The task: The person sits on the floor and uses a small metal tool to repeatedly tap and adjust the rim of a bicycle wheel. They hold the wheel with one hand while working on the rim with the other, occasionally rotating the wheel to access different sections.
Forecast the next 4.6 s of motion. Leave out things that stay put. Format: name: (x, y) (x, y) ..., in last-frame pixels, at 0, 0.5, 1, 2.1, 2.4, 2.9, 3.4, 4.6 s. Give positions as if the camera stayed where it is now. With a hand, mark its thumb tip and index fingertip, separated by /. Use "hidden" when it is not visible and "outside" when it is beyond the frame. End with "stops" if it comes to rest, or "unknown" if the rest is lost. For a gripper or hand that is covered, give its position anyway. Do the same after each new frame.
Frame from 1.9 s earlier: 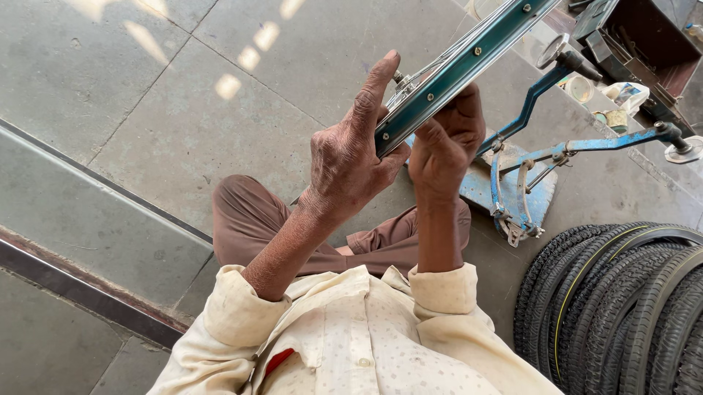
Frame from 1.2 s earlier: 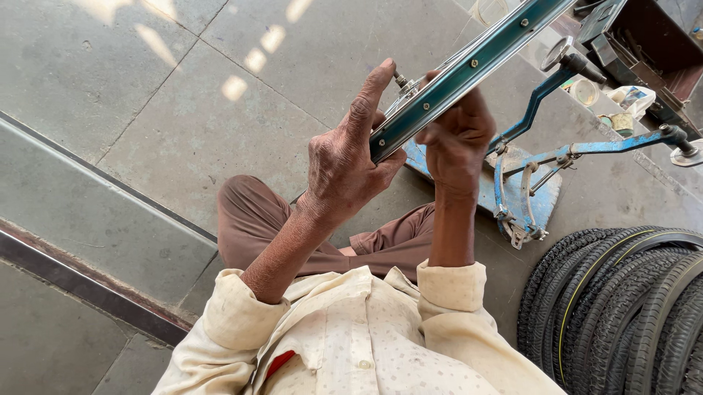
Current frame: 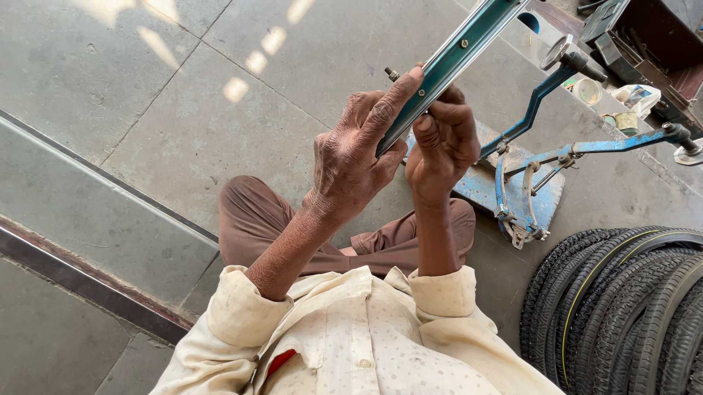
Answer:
teal-rimmed bicycle wheel: (446, 66) (420, 38) (429, 64) (324, 115) (326, 142) (365, 121) (351, 122) (353, 113)
left hand: (406, 139)/(410, 82) (381, 116)/(386, 65) (388, 135)/(396, 87) (305, 160)/(281, 112) (314, 185)/(275, 143) (330, 174)/(330, 135) (313, 171)/(272, 138) (311, 170)/(315, 134)
right hand: (419, 122)/(435, 99) (400, 102)/(408, 54) (396, 123)/(401, 63) (318, 147)/(332, 131) (355, 151)/(360, 131) (364, 149)/(366, 127) (402, 125)/(404, 108) (339, 165)/(338, 144)

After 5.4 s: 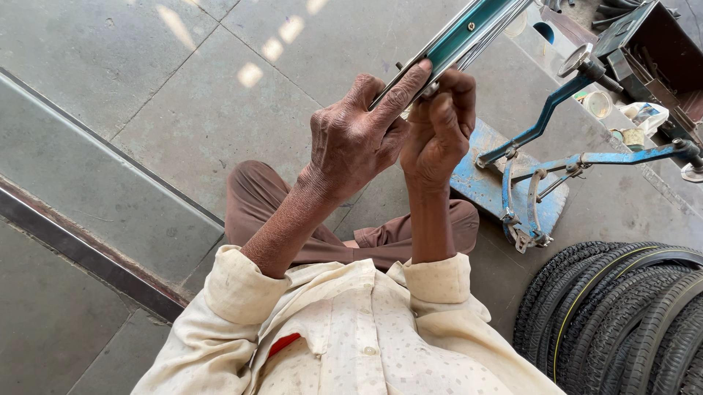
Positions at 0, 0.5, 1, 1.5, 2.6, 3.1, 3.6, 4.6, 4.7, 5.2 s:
teal-rimmed bicycle wheel: (453, 48) (457, 30) (480, 48) (501, 63) (512, 67) (518, 60) (528, 48) (524, 46) (527, 37) (539, 29)
left hand: (403, 114)/(421, 67) (407, 103)/(420, 50) (432, 114)/(438, 52) (454, 127)/(456, 70) (459, 126)/(466, 72) (466, 118)/(472, 55) (483, 111)/(489, 50) (472, 108)/(490, 46) (472, 107)/(497, 49) (458, 110)/(497, 49)
right hand: (435, 99)/(442, 74) (409, 82)/(422, 31) (432, 87)/(458, 45) (479, 103)/(489, 79) (475, 113)/(491, 62) (482, 92)/(497, 65) (484, 99)/(512, 50) (488, 95)/(505, 46) (499, 84)/(510, 52) (537, 50)/(525, 37)

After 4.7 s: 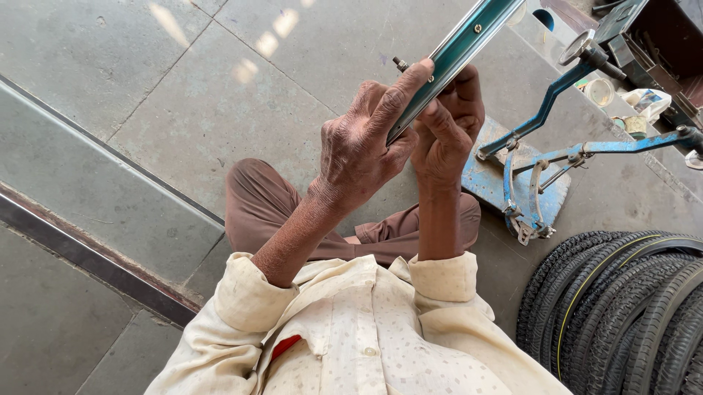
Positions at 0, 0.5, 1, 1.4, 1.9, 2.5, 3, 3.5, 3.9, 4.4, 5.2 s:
teal-rimmed bicycle wheel: (453, 55) (463, 47) (447, 32) outside (460, 7) outside (433, 39) (451, 30) (449, 58) (453, 74) (465, 91)
left hand: (413, 124)/(418, 71) (399, 127)/(417, 71) (391, 104)/(404, 52) (403, 76)/(440, 14) (399, 90)/(424, 32) (389, 82)/(413, 15) (380, 118)/(399, 65) (393, 116)/(410, 65) (408, 136)/(373, 51) (406, 150)/(385, 73) (411, 163)/(399, 107)
right hand: (433, 101)/(445, 68) (469, 66)/(458, 52) (417, 84)/(427, 75) (474, 33)/(470, 15) (442, 64)/(457, 12) (403, 41)/(406, 1) (422, 92)/(431, 72) (404, 73)/(413, 37) (408, 113)/(445, 62) (427, 132)/(437, 113) (412, 119)/(419, 84)

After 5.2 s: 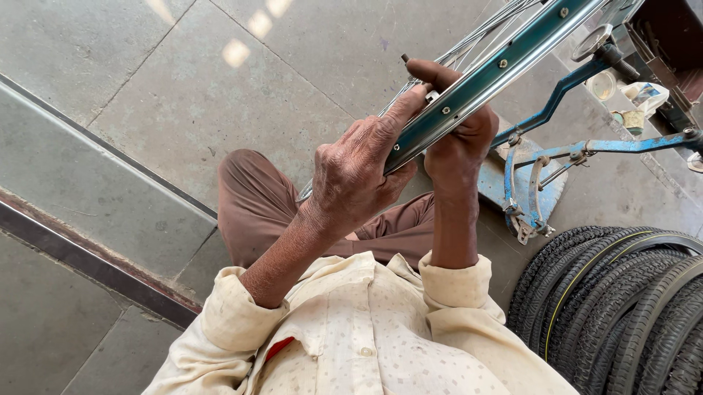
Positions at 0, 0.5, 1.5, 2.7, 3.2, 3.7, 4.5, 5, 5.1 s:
teal-rimmed bicycle wheel: (478, 79) (477, 85) (476, 81) (471, 90) (456, 93) (450, 91) (451, 54) (463, 22) (458, 16)
small metal spoke wrench: (432, 95) (434, 94) (439, 90) hidden hidden (414, 99) hidden hidden hidden
left hand: (417, 150)/(411, 92) (419, 153)/(413, 97) (414, 148)/(407, 90) (411, 155)/(404, 96) (397, 157)/(392, 103) (394, 154)/(386, 103) (388, 128)/(414, 83) (399, 106)/(423, 52) (397, 106)/(417, 52)
right hand: (419, 104)/(429, 69) (442, 131)/(464, 85) (454, 138)/(455, 81) (431, 129)/(452, 86) (423, 137)/(448, 94) (434, 145)/(433, 91) (425, 112)/(435, 72) (402, 53)/(404, 21) (421, 70)/(416, 33)

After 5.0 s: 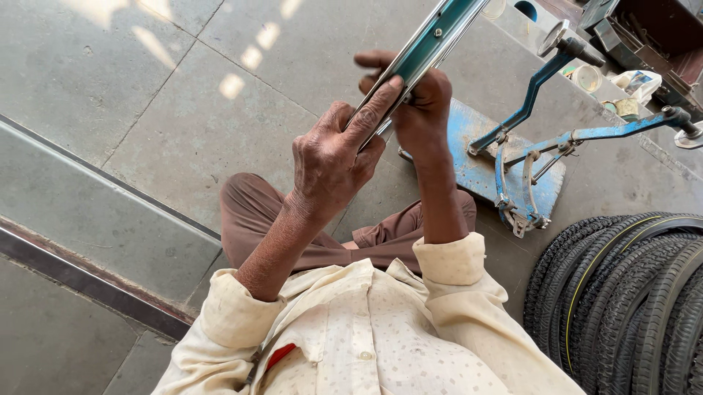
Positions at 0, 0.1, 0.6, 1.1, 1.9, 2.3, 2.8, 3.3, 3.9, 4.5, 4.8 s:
teal-rimmed bicycle wheel: (423, 53) (417, 48) (414, 52) (396, 86) (412, 44) (417, 39) (400, 8) (409, 39) (387, 79) (402, 112) (398, 122)
left hand: (377, 131)/(388, 83) (376, 131)/(382, 84) (382, 124)/(392, 77) (354, 155)/(339, 115) (371, 110)/(378, 63) (366, 126)/(372, 80) (351, 113)/(356, 57) (366, 129)/(330, 55) (358, 158)/(325, 104) (377, 177)/(337, 120) (374, 181)/(331, 130)
right hand: (373, 84)/(372, 57) (390, 98)/(382, 66) (393, 76)/(410, 64) (430, 85)/(429, 72) (391, 84)/(396, 67) (391, 120)/(390, 96) (358, 90)/(371, 55) (367, 92)/(372, 55) (355, 146)/(375, 123) (365, 139)/(369, 106) (368, 151)/(389, 119)

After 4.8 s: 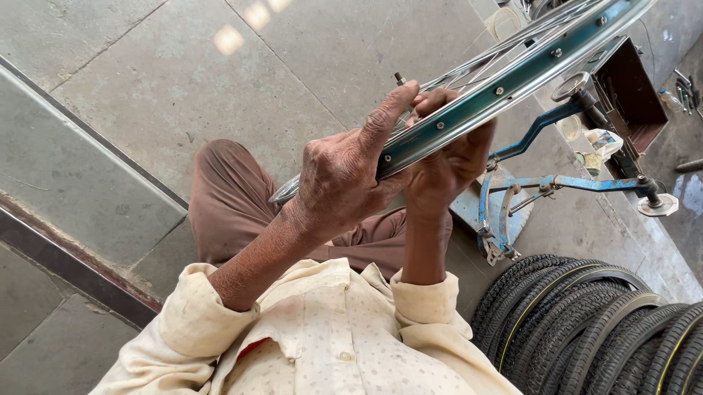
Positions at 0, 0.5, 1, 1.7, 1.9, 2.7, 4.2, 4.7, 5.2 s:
teal-rimmed bicycle wheel: (483, 97) (490, 91) (486, 97) (486, 90) (487, 80) (492, 87) (513, 50) (521, 47) (522, 46)
left hand: (421, 163)/(403, 86) (407, 168)/(410, 102) (404, 166)/(404, 92) (408, 159)/(411, 89) (410, 154)/(410, 78) (422, 152)/(418, 82) (424, 128)/(476, 69) (419, 122)/(479, 68) (426, 125)/(483, 73)
right hand: (424, 126)/(456, 94) (426, 145)/(459, 93) (429, 142)/(441, 92) (437, 137)/(455, 103) (420, 120)/(456, 73) (430, 122)/(464, 105) (439, 108)/(452, 101) (496, 95)/(493, 71) (506, 85)/(501, 64)

